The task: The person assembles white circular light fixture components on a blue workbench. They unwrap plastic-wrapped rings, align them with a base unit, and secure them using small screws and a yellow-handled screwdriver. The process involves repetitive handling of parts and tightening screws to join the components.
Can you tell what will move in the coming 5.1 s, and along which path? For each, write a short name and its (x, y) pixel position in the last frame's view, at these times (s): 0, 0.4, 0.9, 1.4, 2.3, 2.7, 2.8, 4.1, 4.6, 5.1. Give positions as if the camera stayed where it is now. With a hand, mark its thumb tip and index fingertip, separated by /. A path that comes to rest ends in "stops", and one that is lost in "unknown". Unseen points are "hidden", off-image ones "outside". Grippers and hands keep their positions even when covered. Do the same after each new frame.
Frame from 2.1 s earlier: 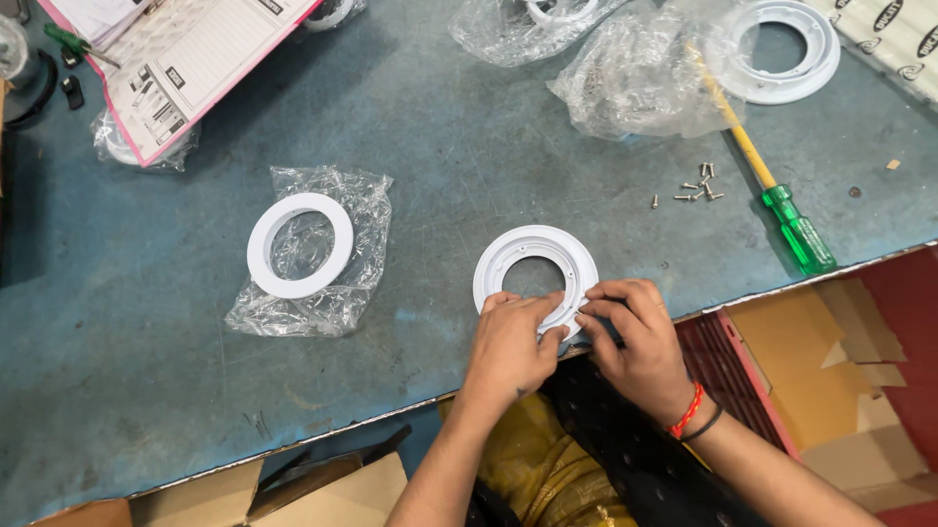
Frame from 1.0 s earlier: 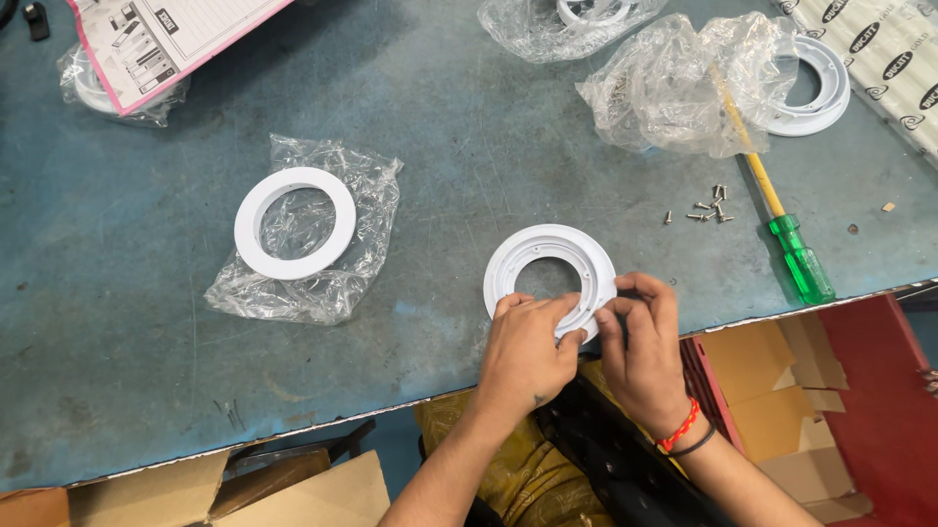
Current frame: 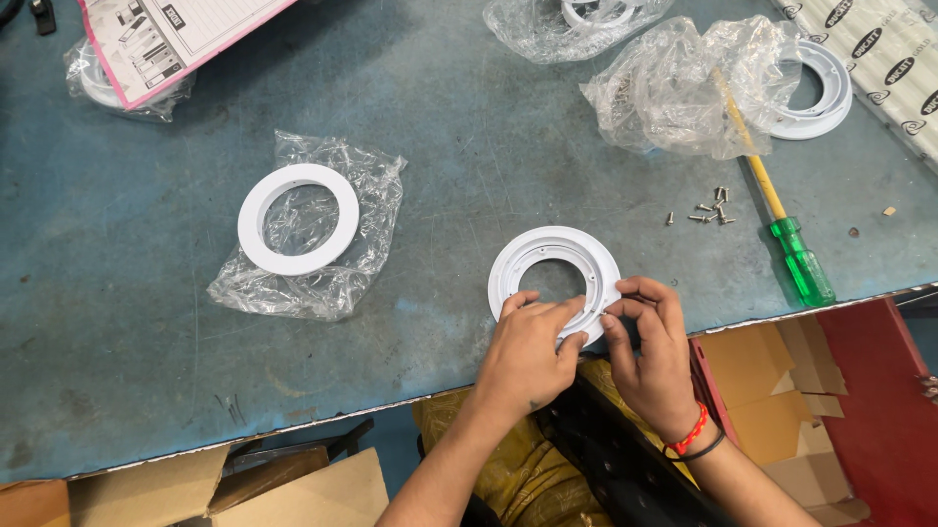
white round fixture base with inner ring: (554, 287) (553, 287) (556, 286) (546, 289) (542, 294) (541, 298) (540, 298) (534, 308) stops
small metal screw: (602, 313) (600, 316) (601, 311) (594, 314) (586, 327) stops
left hand: (583, 335)/(586, 299) (581, 333)/(587, 299) (583, 333)/(590, 300) (575, 320)/(582, 300) (570, 326)/(568, 305) (566, 319)/(565, 311) (570, 324)/(565, 310) (577, 299)/(549, 304) (570, 332)/(558, 302) (561, 338)/(569, 321)
right hand: (605, 321)/(612, 310) (601, 324)/(611, 311) (602, 319)/(613, 308) (597, 323)/(604, 311) (592, 336)/(599, 318) (586, 337)/(597, 323) stops

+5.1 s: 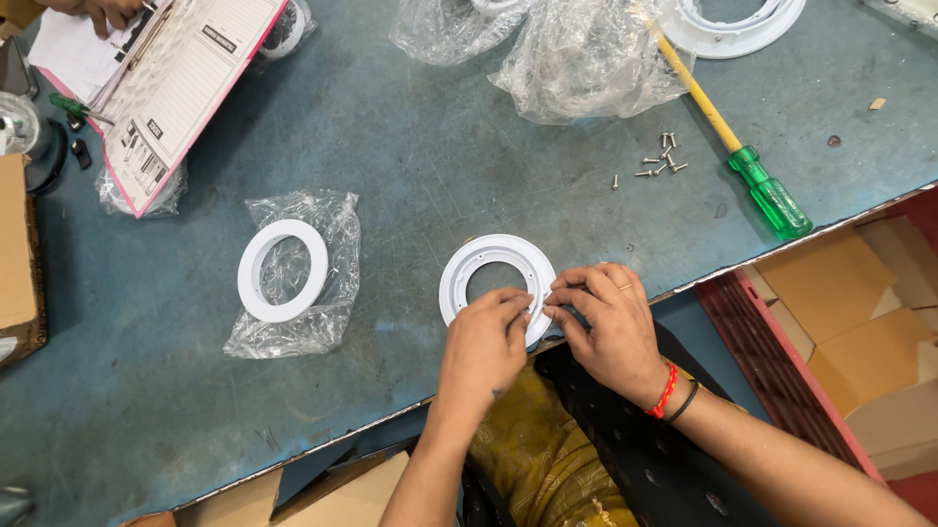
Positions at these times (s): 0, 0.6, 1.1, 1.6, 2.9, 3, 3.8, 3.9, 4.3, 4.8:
left hand: (523, 317)/(531, 299) (525, 316)/(529, 294) (524, 309)/(527, 294) (530, 298)/(519, 302) (530, 314)/(529, 288) (530, 313)/(529, 288) (530, 327)/(522, 293) (531, 334)/(525, 301) (516, 323)/(509, 302) (500, 332)/(499, 315)
right hand: (550, 313)/(554, 300) (549, 314)/(552, 302) (549, 315)/(550, 302) (549, 313)/(552, 302) (554, 310)/(554, 300) (554, 309)/(555, 299) (553, 316)/(552, 302) (551, 315)/(550, 301) (551, 314)/(545, 299) (550, 311)/(530, 294)

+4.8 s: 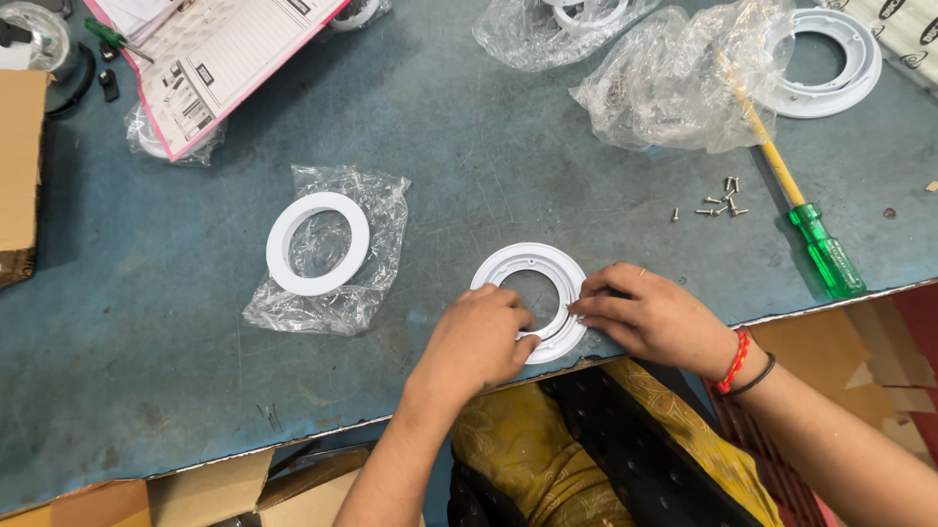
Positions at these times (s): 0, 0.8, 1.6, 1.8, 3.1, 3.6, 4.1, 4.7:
left hand: (533, 341)/(533, 324) (551, 327)/(543, 317) (548, 326)/(550, 303) (552, 328)/(557, 306) stops

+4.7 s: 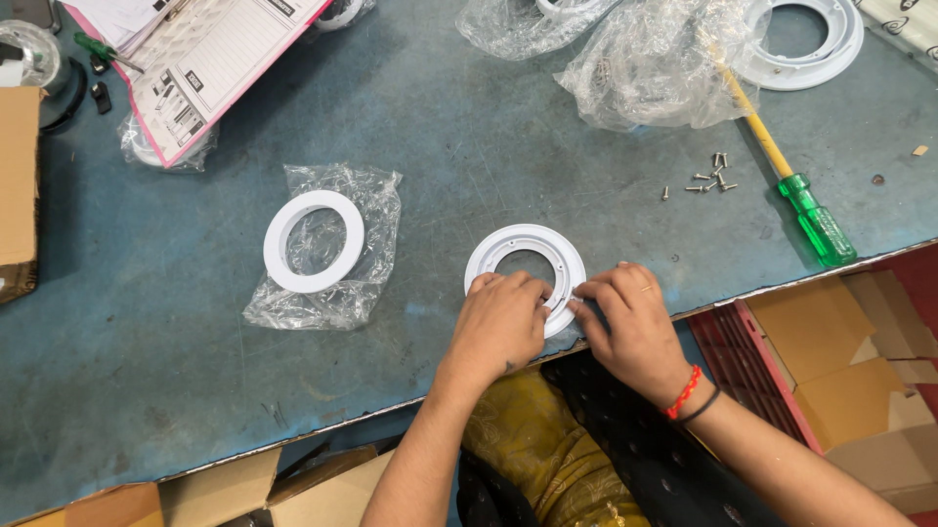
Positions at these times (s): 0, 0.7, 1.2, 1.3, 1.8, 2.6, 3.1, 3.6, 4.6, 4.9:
right hand: (572, 309)/(582, 293) (573, 313)/(583, 295) (576, 310)/(580, 298) (575, 309)/(579, 297) (577, 307)/(578, 295) (575, 304)/(578, 296) (576, 306)/(578, 297) (578, 311)/(576, 304) (577, 320)/(580, 312) (575, 318)/(585, 314)

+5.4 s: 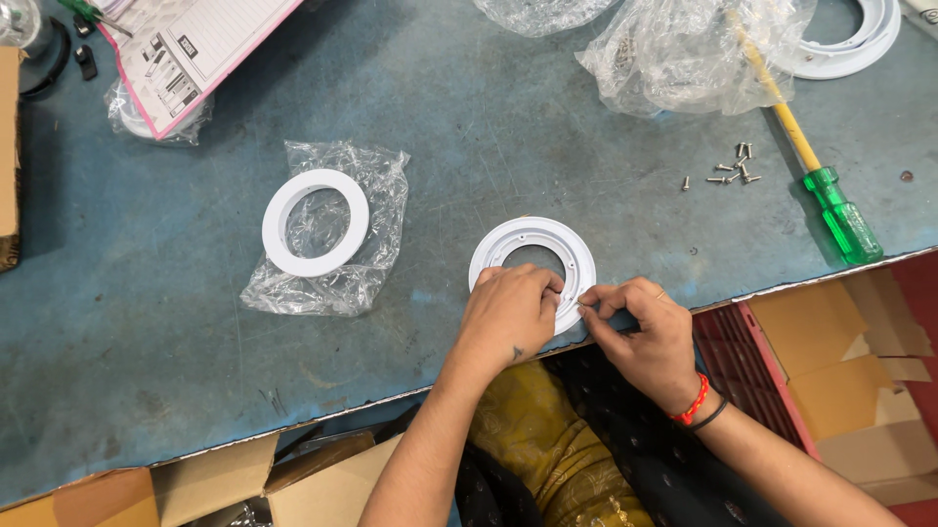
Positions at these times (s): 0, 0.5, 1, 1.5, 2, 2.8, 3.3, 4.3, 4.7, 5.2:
left hand: (554, 295)/(557, 290) (558, 297)/(559, 288) (561, 300)/(560, 288) (559, 299)/(558, 283) (549, 294)/(555, 282) (552, 297)/(553, 283) (556, 298)/(556, 281) (553, 295)/(559, 270) stops
right hand: (587, 310)/(607, 310) (589, 309)/(613, 312) (588, 304)/(624, 314) (590, 301)/(618, 302) (586, 299)/(608, 301) (579, 306)/(594, 286) (582, 299)/(589, 286) stops

